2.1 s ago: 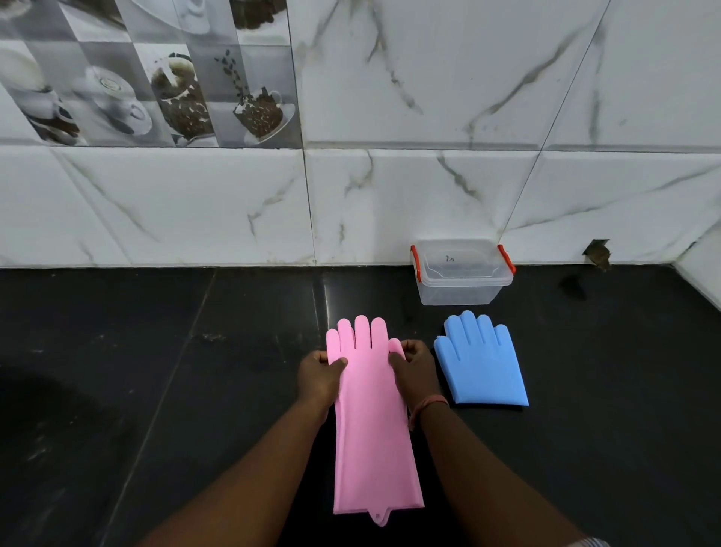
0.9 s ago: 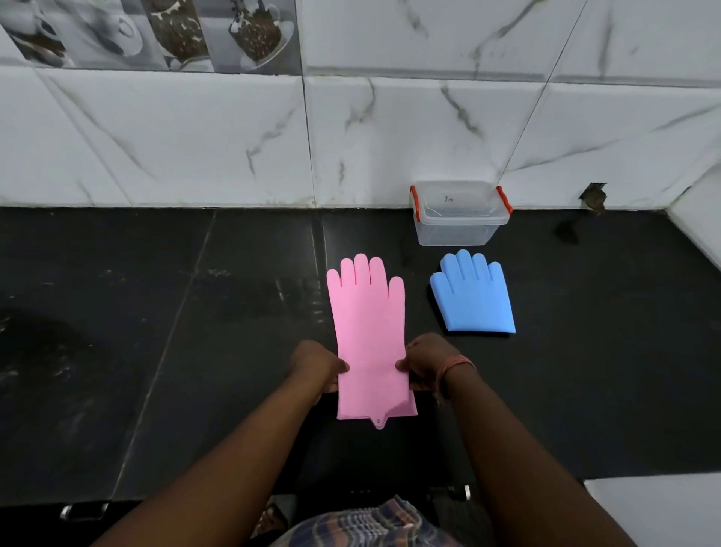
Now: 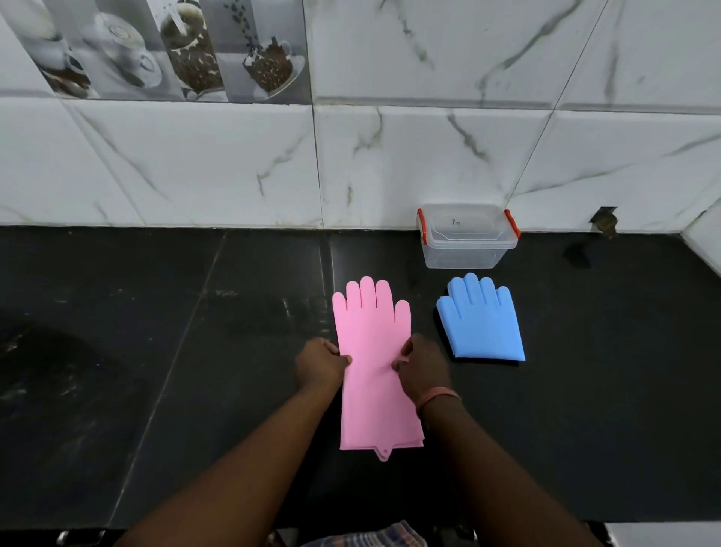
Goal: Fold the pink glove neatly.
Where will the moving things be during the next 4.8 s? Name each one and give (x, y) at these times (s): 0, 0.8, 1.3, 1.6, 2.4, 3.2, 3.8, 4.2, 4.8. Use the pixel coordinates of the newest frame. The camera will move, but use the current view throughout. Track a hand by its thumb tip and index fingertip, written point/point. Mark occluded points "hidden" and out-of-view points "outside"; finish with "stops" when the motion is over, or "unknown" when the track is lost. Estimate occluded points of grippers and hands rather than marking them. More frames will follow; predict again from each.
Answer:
pink rubber glove: (375, 361) (377, 357) (373, 320) (372, 318) (368, 319) (363, 318) (369, 311) (372, 354) (375, 363)
left hand: (349, 359)/(339, 356) (365, 352)/(361, 347) (344, 338)/(341, 356) (341, 333)/(334, 349) (339, 311)/(336, 333) (355, 301)/(346, 318) (392, 343)/(388, 340) (335, 344)/(316, 341) (365, 358)/(364, 346)
right hand: (397, 360)/(400, 353) (409, 382)/(395, 366) (402, 338)/(396, 342) (398, 315)/(396, 326) (391, 304)/(399, 326) (379, 319)/(379, 304) (398, 301)/(373, 309) (389, 348)/(398, 351) (397, 361)/(393, 345)

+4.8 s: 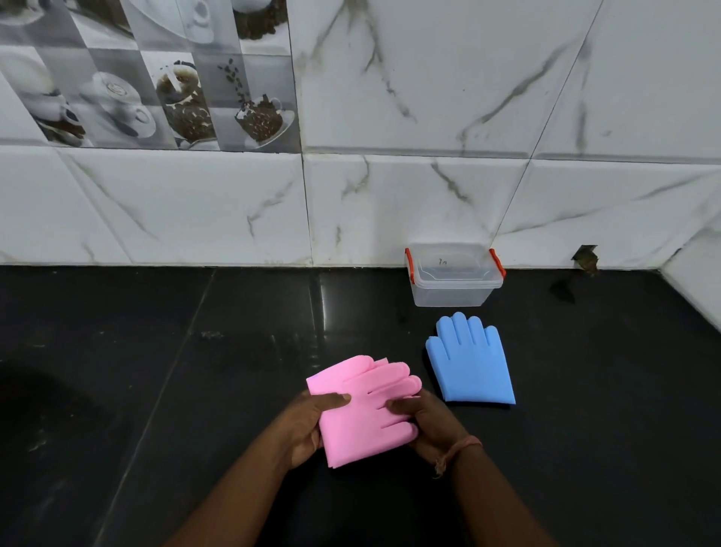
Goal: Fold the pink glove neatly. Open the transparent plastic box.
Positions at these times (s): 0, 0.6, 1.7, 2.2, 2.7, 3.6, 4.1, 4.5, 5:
pink rubber glove: (363, 411) (382, 392) (386, 357) stops
transparent plastic box with red clips: (453, 282) (453, 282) (453, 282) (453, 282) (438, 278) (377, 436) (376, 444) stops
transparent plastic lid: (454, 264) (454, 264) (454, 264) (454, 264) (443, 262) (373, 432) (376, 439) (379, 435) (403, 341)
left hand: (353, 405)/(352, 391) (373, 392)/(373, 386) (371, 346)/(362, 333) (367, 314)/(369, 313) (397, 255)/(402, 280) (311, 404)/(323, 434) (322, 434)/(332, 445) (317, 437)/(332, 439) unknown
right hand: (386, 408)/(382, 390) (400, 389)/(399, 375) (396, 346)/(400, 330) (430, 292)/(432, 295) (435, 281)/(444, 285) (451, 415)/(443, 439) (364, 500)/(380, 372) (351, 488)/(342, 390) unknown

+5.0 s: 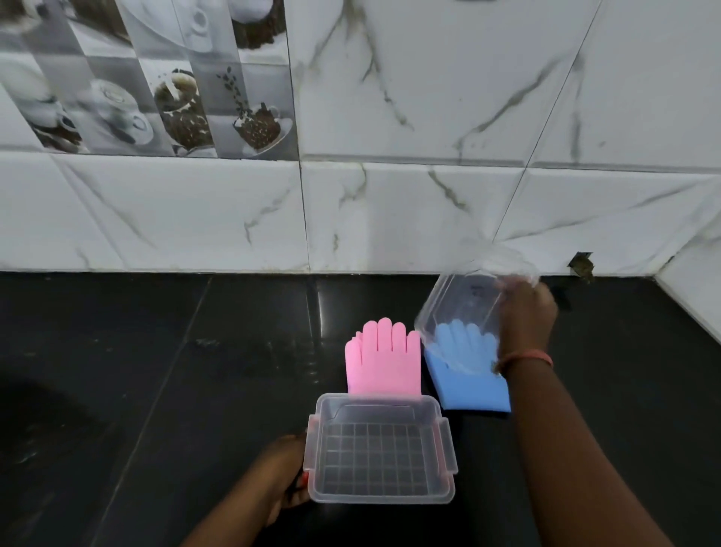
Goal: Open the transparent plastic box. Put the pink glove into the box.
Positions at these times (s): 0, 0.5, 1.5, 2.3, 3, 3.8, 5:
pink rubber glove: (383, 361) (383, 361) (387, 343) (378, 367) (380, 443) (389, 465) (404, 468)
transparent plastic box with red clips: (378, 453) (379, 454) (379, 454) (379, 454) (379, 454) (390, 470) (407, 449)
transparent plastic lid: (401, 348) (414, 291) (409, 296) stops

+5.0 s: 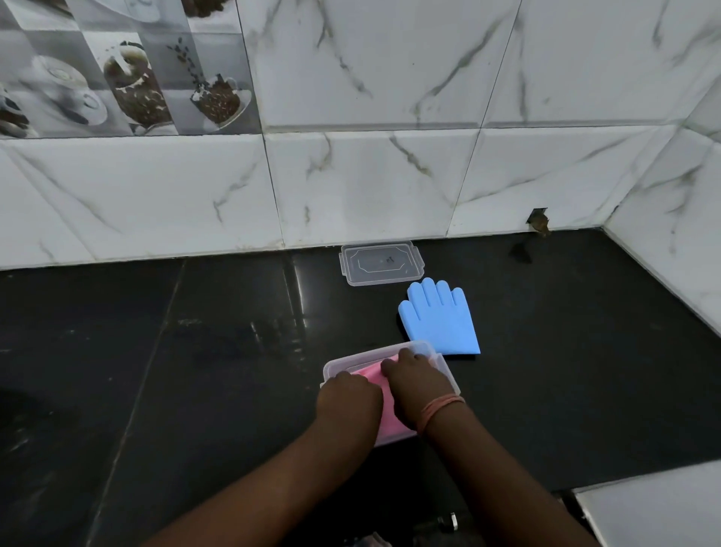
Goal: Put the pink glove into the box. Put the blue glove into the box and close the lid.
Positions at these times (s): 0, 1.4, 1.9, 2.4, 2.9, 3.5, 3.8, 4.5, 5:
pink rubber glove: (385, 404) (368, 346) (338, 361) stops
blue rubber glove: (440, 320) (440, 320) (435, 317) (428, 272) (374, 321) (357, 332) (360, 339) (361, 335) (362, 345)
transparent plastic box with red clips: (389, 395) (362, 345) (365, 352) stops
left hand: (356, 398)/(355, 389) (339, 341)/(339, 339) (371, 300)/(376, 302) (379, 275)/(372, 267) (350, 290)/(355, 286) (338, 328)/(337, 321) (342, 337)/(333, 335) (349, 321)/(343, 314) (349, 326)/(338, 334)
right hand: (398, 395)/(383, 365) (373, 333)/(368, 331) (436, 328)/(467, 326) (432, 278)/(435, 260) (396, 322)/(377, 311) (374, 313)/(367, 298) (364, 299)/(363, 298) (382, 315)/(389, 311) (372, 313)/(377, 304)

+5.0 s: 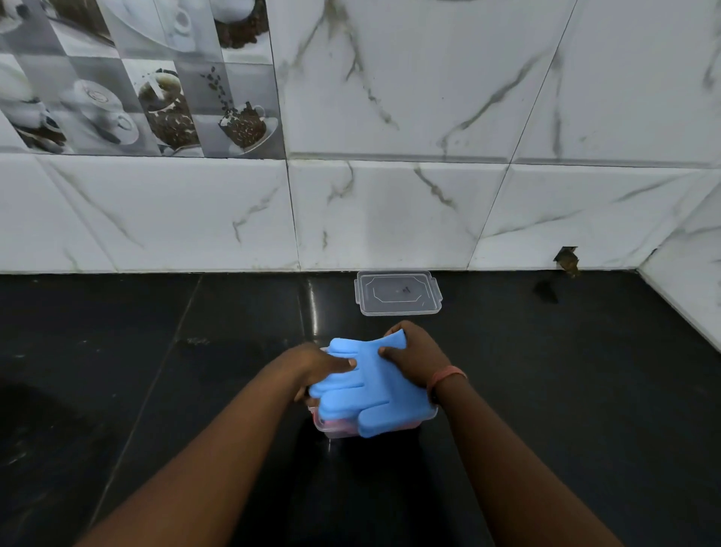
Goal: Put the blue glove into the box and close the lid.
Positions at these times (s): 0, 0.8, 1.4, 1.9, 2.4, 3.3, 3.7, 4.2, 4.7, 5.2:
blue rubber glove: (371, 385) (368, 380) (364, 372) (358, 374) (357, 372) (364, 374) (365, 365) stops
transparent plastic box with red clips: (372, 407) (368, 385) (369, 377) (367, 377) (370, 378) (372, 377) (368, 368) stops
transparent plastic lid: (398, 293) (398, 293) (398, 293) (398, 293) (398, 293) (398, 293) (398, 293) (398, 293) (392, 282) (372, 270)
left hand: (358, 365)/(346, 371) (362, 393)/(358, 347) (355, 380)/(359, 351) (330, 374)/(343, 360) (338, 357)/(339, 353) (344, 355)/(352, 358) (341, 349)/(346, 345) (356, 299)/(351, 307) (344, 308)/(340, 316) (337, 254)/(338, 238)
right hand: (383, 352)/(389, 342) (376, 376)/(377, 342) (370, 373)/(381, 341) (357, 397)/(354, 360) (358, 396)/(360, 359) (363, 394)/(368, 360) (379, 370)/(376, 337) (396, 293)/(394, 296) (382, 295)/(385, 285) (368, 255)/(363, 244)

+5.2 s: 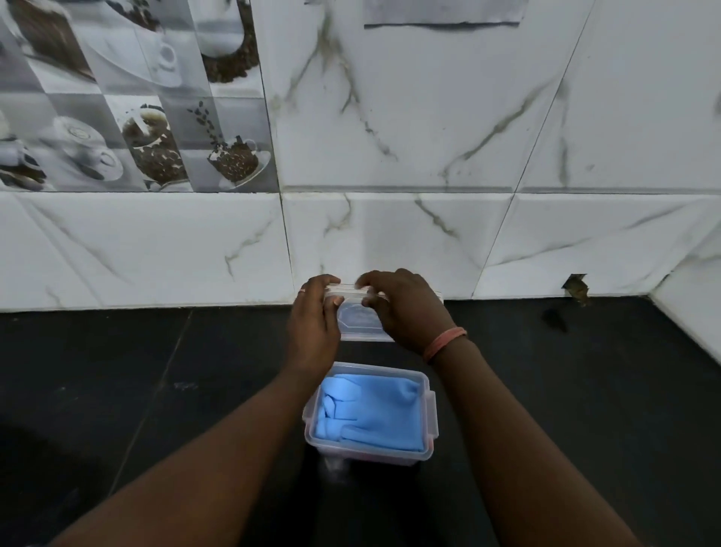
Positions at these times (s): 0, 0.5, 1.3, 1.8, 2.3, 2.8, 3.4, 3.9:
blue rubber glove: (370, 412) (370, 412) (370, 412) (370, 412) (370, 412) (370, 408) (368, 329) (361, 307)
transparent plastic box with red clips: (370, 415) (370, 415) (370, 421) (371, 415) (371, 416) (370, 415) (369, 336) (361, 319)
transparent plastic lid: (372, 312) (367, 401) (371, 410) (371, 405) (371, 408) (371, 406) (369, 327) (361, 305)
left hand: (334, 296)/(335, 279) (323, 366)/(325, 351) (327, 359)/(328, 367) (326, 348)/(317, 383) (322, 380)/(308, 389) (315, 384)/(317, 390) (325, 338)/(338, 329) (319, 314)/(313, 286)
right hand: (368, 297)/(362, 285) (418, 373)/(425, 359) (431, 378)/(426, 371) (429, 374)/(423, 374) (413, 390)/(436, 386) (426, 381)/(425, 386) (419, 332)/(415, 322) (406, 304)/(410, 285)

